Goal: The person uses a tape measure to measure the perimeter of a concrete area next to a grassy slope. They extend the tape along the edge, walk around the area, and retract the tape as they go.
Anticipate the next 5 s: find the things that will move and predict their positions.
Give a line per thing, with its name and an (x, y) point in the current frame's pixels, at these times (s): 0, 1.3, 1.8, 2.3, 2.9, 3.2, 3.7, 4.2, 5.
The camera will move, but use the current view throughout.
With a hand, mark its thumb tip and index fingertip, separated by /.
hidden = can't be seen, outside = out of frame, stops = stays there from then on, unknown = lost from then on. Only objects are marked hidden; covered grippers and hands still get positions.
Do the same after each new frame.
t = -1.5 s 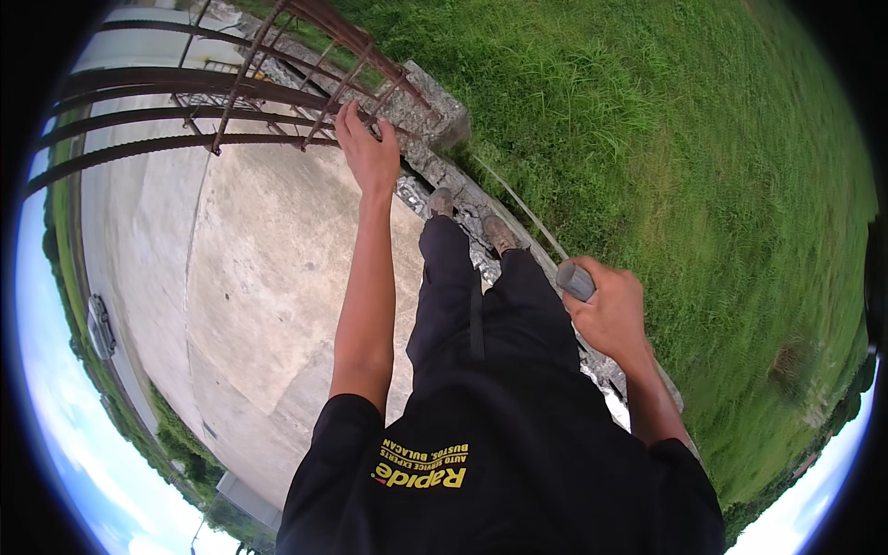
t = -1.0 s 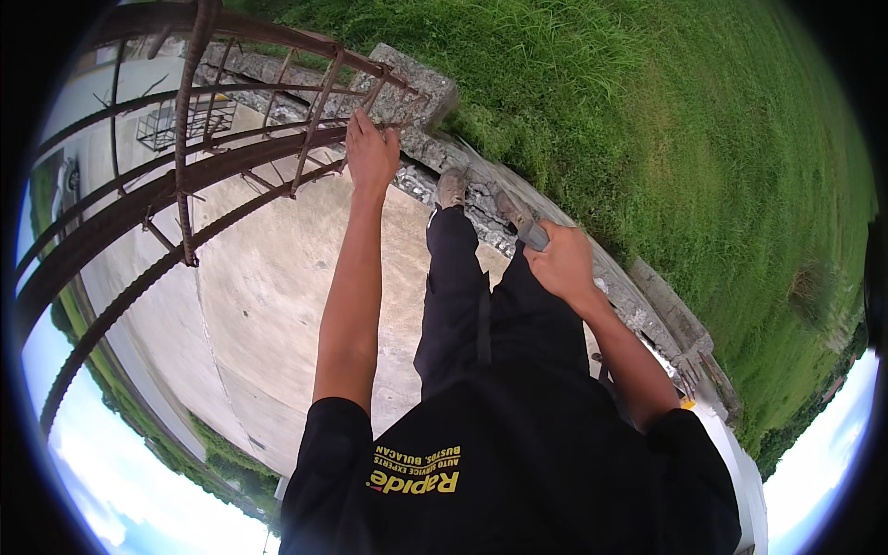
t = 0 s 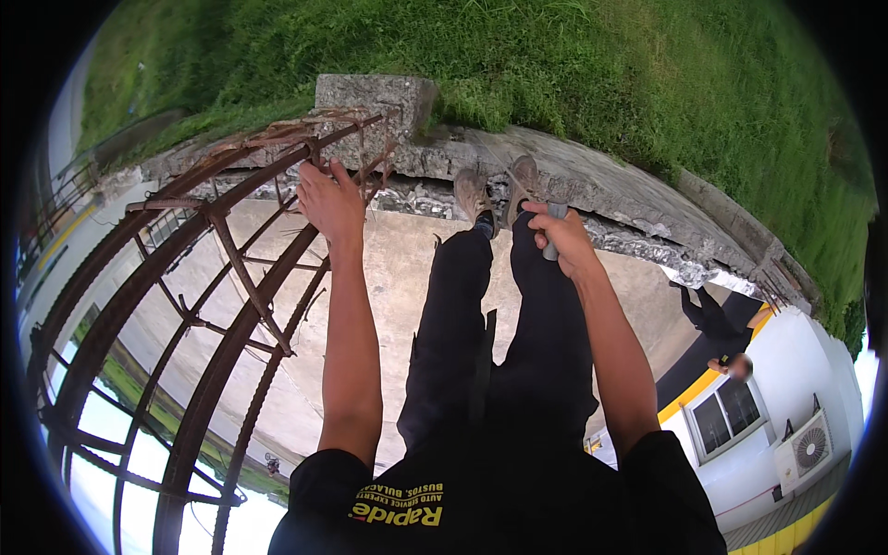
long metal rod with gray pipe T-handle: (554, 226) (458, 145) (409, 127) (440, 131) (461, 149) (463, 161) (488, 148) (485, 136) (534, 156)
left hand: (336, 161)/(316, 169) (282, 178)/(253, 200) unknown
right hand: (530, 221)/(525, 206) (454, 131)/(448, 137) (420, 116)/(411, 116) (440, 126)/(431, 130) (456, 132)/(454, 131) (479, 119)/(476, 119) (481, 120)/(481, 119) (520, 58)/(515, 57) (518, 147)/(517, 152)

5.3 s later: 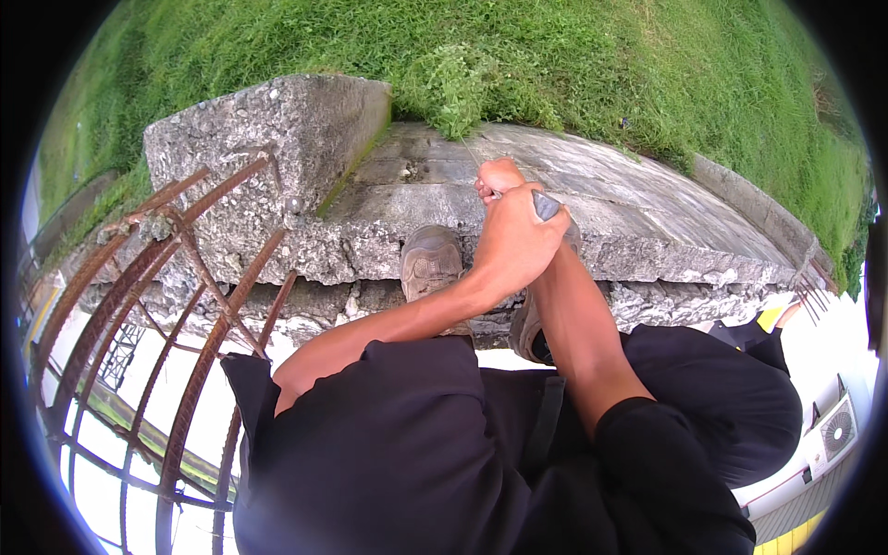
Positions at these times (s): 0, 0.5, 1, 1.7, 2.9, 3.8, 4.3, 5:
long metal rod with gray pipe T-handle: (544, 205) (534, 202) (519, 197) (475, 168) (403, 143) (474, 96) (424, 176) (457, 90)
left hand: (566, 211)/(549, 221) (541, 208)/(531, 211) (534, 198)/(517, 204) (499, 165)/(489, 173) (421, 132)/(418, 139) (640, 163)/(637, 121) (698, 407)/(757, 312) (547, 112)/(520, 63)
right hand: (477, 171)/(480, 178) (494, 142)/(491, 143) (493, 123)/(484, 122) (466, 112)/(461, 117) (419, 126)/(416, 134) (441, 110)/(432, 118) (437, 166)/(433, 169) (485, 73)/(465, 69)

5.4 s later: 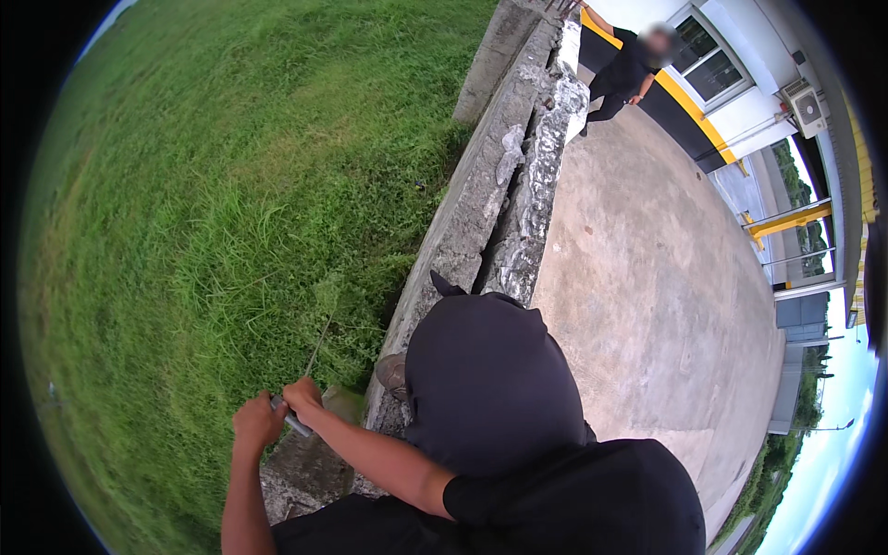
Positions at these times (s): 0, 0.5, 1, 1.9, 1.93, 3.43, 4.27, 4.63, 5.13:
long metal rod with gray pipe T-handle: (291, 415) (276, 428) (243, 385) (226, 420) (227, 420) (193, 504) (228, 412) (238, 413) (223, 405)
left hand: (282, 408)/(266, 400) (268, 391)/(271, 402) (259, 389)/(260, 401) (229, 402)/(236, 401) (228, 402)/(235, 400) (219, 465)/(214, 452) (227, 389)/(234, 391) (238, 398)/(240, 389) (224, 399)/(228, 383)
right hand: (288, 391)/(290, 398) (267, 395)/(275, 406) (273, 376)/(267, 383) (259, 375)/(260, 387) (259, 375)/(260, 386) (139, 356)/(134, 341) (240, 375)/(242, 385) (233, 352)/(238, 360) (246, 356)/(249, 361)

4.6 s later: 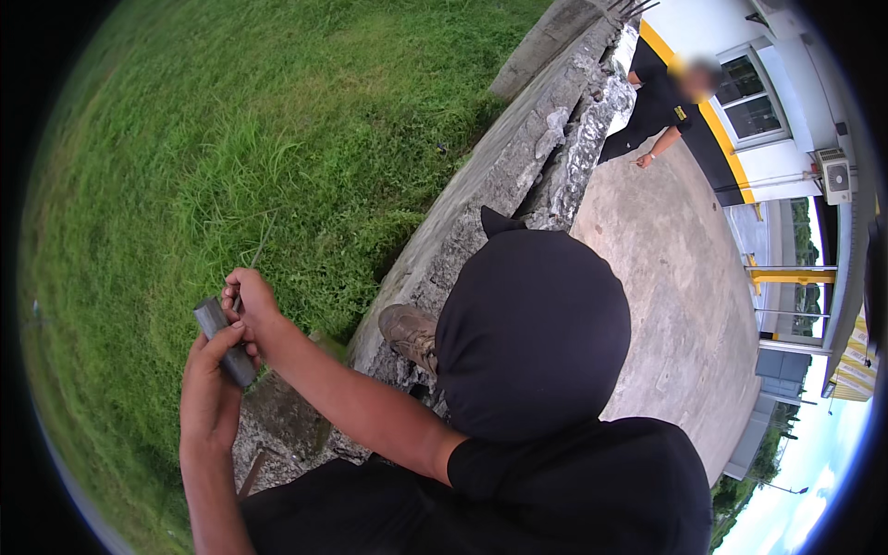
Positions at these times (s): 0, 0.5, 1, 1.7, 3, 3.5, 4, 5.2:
long metal rod with gray pipe T-handle: (225, 341) (209, 330) (205, 321) (174, 331) (262, 282) (341, 260) (384, 261) (344, 298)
left hand: (232, 322)/(236, 313) (214, 321)/(222, 304) (209, 319)/(217, 299) (154, 318)/(177, 305) (232, 325)/(261, 316) (270, 280)/(268, 291) (366, 338)/(374, 347) (371, 337)/(372, 343)
right hand: (231, 274)/(234, 284) (242, 281)/(245, 287) (237, 290)/(237, 298) (169, 300)/(173, 323) (285, 285)/(287, 265) (345, 273)/(354, 271) (383, 275)/(387, 275) (349, 314)/(351, 313)

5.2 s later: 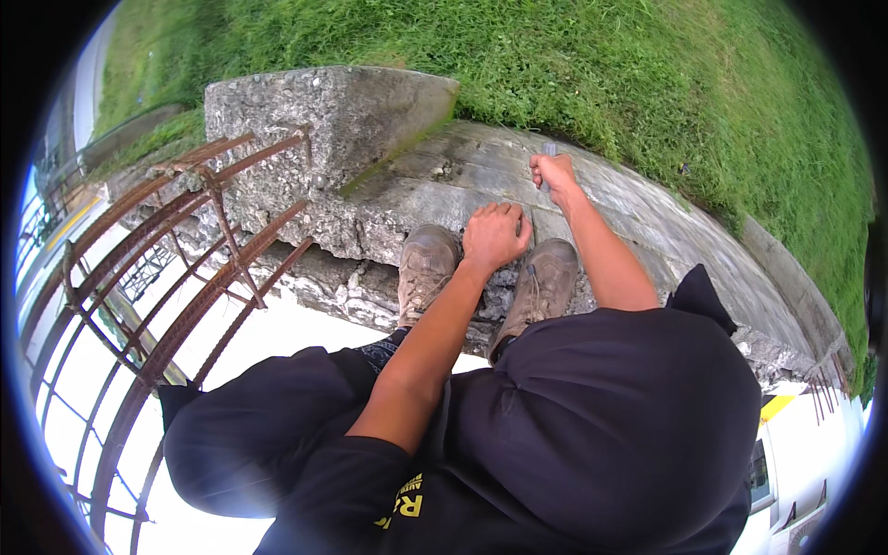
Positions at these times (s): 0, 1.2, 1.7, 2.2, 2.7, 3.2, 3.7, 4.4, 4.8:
long metal rod with gray pipe T-handle: (548, 153) (518, 151) (671, 107) (600, 127) (666, 107) (667, 103) (790, 103) (582, 149) (546, 153)
right hand: (530, 162)/(533, 165) (505, 137)/(510, 140) (679, 90)/(685, 100) (578, 119)/(583, 123) (642, 99)/(646, 99) (642, 102)/(651, 104) (746, 65)/(755, 32) (568, 162)/(568, 167) (534, 165)/(537, 175)

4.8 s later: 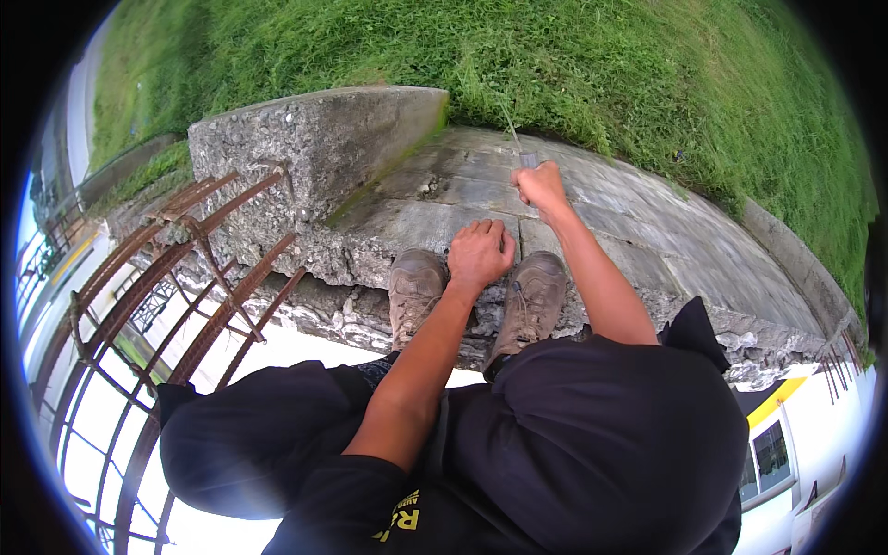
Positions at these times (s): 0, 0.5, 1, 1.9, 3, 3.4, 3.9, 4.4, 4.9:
long metal rod with gray pipe T-handle: (527, 162) (506, 155) (577, 132) (615, 161) (576, 128) (586, 185) (576, 220) (647, 203) (732, 248)
left hand: (505, 234)/(499, 234) (504, 234)/(498, 237) (505, 236)/(498, 238) (501, 232)/(496, 233) (496, 230)/(490, 232) (501, 230)/(493, 228) (478, 183)/(476, 174) (235, 175)/(214, 179) (239, 195)/(215, 210)
right hand: (517, 176)/(520, 186) (488, 154)/(491, 156) (574, 113)/(571, 108) (595, 163)/(596, 168) (558, 128)/(563, 125) (564, 192)/(564, 210) (564, 230)/(568, 240) (636, 210)/(639, 214) (727, 253)/(729, 256)

